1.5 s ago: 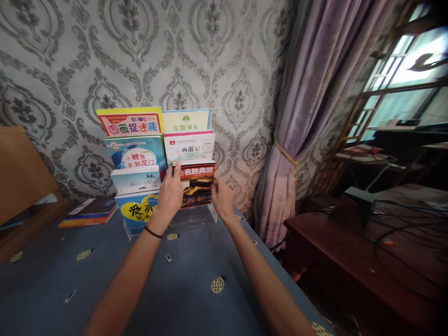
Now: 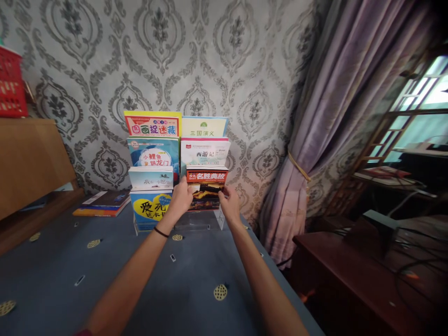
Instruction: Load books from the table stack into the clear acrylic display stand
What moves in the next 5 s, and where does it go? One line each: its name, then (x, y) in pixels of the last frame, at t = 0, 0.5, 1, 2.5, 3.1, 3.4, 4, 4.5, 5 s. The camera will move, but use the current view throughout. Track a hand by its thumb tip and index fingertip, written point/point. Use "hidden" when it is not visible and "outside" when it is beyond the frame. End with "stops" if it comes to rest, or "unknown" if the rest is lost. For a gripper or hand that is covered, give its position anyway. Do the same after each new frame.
blue-purple novel with brown back cover: (105, 200) (105, 200) (105, 200) (102, 200) (100, 203) (99, 205) (100, 205) (89, 212) (96, 247)
left hand: (189, 187)/(191, 178) (191, 191)/(187, 176) (189, 225)/(193, 204) (123, 210)/(122, 201) (116, 213)/(117, 212) (107, 213)/(114, 209) (110, 211)/(117, 207) (96, 227)/(101, 224) (104, 237)/(106, 228)
right hand: (219, 192)/(217, 185) (219, 192)/(217, 187) (220, 188)/(224, 174) (135, 283)/(124, 277) (132, 282)/(122, 278) stops

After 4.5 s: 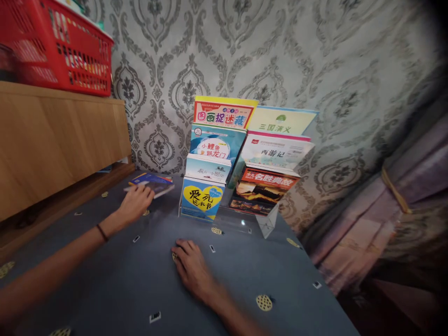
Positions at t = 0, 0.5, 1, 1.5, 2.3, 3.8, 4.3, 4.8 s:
blue-purple novel with brown back cover: (150, 188) (149, 219) (146, 258) (135, 288) (133, 301) (129, 315) (134, 305) (168, 280)
left hand: (150, 200)/(153, 199) (153, 210)/(154, 203) (154, 234)/(158, 225) (136, 262)/(139, 248) (126, 259)/(135, 258) outside/(139, 288) (148, 332)/(159, 299) (150, 252)/(156, 241)
right hand: (176, 259)/(168, 251) (175, 258)/(168, 251) (176, 255)/(172, 241) (169, 270)/(165, 257) (147, 319)/(148, 275) (161, 276)/(152, 264) (164, 275)/(164, 252) (194, 245)/(191, 241)

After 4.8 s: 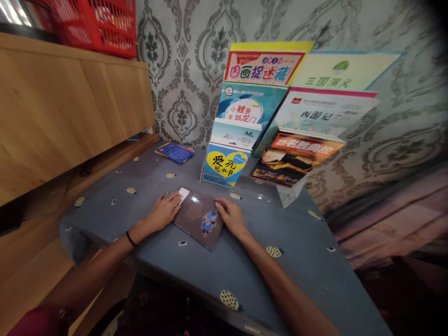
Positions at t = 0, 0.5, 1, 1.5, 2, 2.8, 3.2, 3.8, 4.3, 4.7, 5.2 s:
blue-purple novel with brown back cover: (197, 217) (194, 212) (196, 212) (196, 210) (196, 210) (195, 214) (194, 212) (198, 224) stops
left hand: (178, 204)/(183, 197) (180, 191)/(185, 188) (182, 188)/(185, 189) (180, 187)/(185, 188) (180, 185)/(185, 188) (180, 181)/(183, 188) (181, 181)/(183, 189) (181, 185)/(174, 202) (177, 205)/(181, 198) (175, 207)/(180, 201) (176, 208)/(181, 202)
right hand: (216, 203)/(212, 200) (178, 220)/(172, 216) (161, 222)/(157, 213) (163, 219)/(159, 211) (165, 215)/(162, 207) (171, 207)/(172, 195) (171, 207)/(172, 194) (167, 220)/(167, 207) (175, 215)/(171, 204) (175, 218)/(178, 204) (180, 219)/(184, 203)

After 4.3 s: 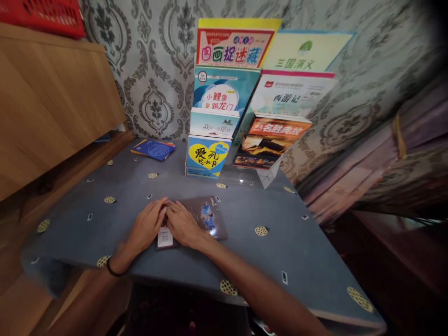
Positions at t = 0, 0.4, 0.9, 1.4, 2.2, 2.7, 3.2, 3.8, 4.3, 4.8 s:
blue-purple novel with brown back cover: (191, 222) (191, 224) (190, 224) (190, 224) (190, 223) (191, 222) (191, 222) (192, 216) (190, 201) (192, 228)
left hand: (164, 209)/(168, 200) (163, 211)/(168, 202) (164, 211)/(169, 203) (164, 213)/(171, 208) (166, 213)/(171, 208) (184, 249)/(183, 226) (179, 245)/(186, 230) (167, 235)/(188, 226) (167, 191)/(170, 191) (176, 222)/(172, 227)
right hand: (164, 218)/(159, 208) (165, 221)/(166, 206) (170, 222)/(172, 203) (181, 218)/(182, 201) (202, 210)/(199, 198) (214, 203)/(204, 197) (215, 200)/(206, 194) (215, 201)/(208, 200) (220, 198)/(214, 195) (207, 194)/(211, 200)

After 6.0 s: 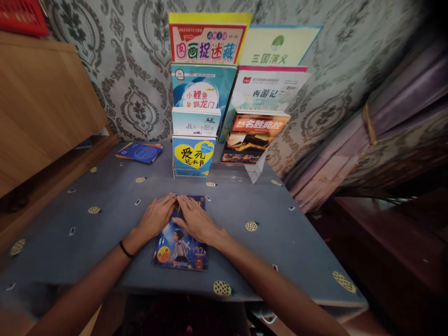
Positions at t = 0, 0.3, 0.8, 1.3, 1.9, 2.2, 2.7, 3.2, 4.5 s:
left hand: (172, 205)/(179, 199) (173, 205)/(179, 199) (187, 214)/(192, 203) (198, 226)/(206, 217) (198, 263)/(209, 261) (194, 270)/(209, 270) (197, 277)/(209, 270) (199, 283)/(208, 269) (171, 231)/(170, 213)
right hand: (172, 220)/(175, 197) (183, 217)/(183, 198) (204, 197)/(194, 193) (204, 198)/(194, 195) (202, 201)/(195, 195) (202, 202)/(195, 196) (202, 202)/(194, 198) (171, 215)/(164, 202) (196, 228)/(196, 214)

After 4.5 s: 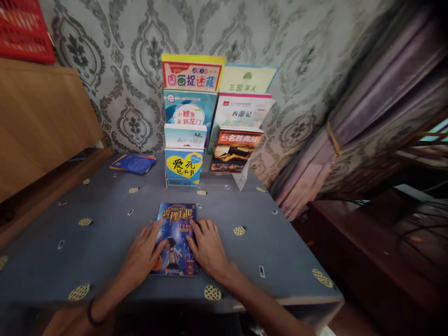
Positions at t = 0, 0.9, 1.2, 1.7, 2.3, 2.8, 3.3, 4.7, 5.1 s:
blue-purple novel with brown back cover: (175, 238) (179, 235) (184, 228) (203, 197) (210, 193) (235, 160) (237, 161) (232, 170) (232, 170)
left hand: (163, 238)/(163, 221) (167, 223)/(166, 215) (172, 215)/(170, 208) (188, 197)/(189, 191) (193, 194)/(192, 195) (215, 162)/(216, 163) (218, 162)/(220, 164) (213, 171)/(214, 169) (213, 172)/(214, 169)
right hand: (188, 234)/(188, 221) (191, 232)/(192, 214) (200, 221)/(199, 218) (221, 204)/(221, 203) (227, 200)/(226, 197) (251, 167)/(249, 160) (250, 167)/(248, 159) (246, 175)/(244, 168) (246, 175)/(245, 169)

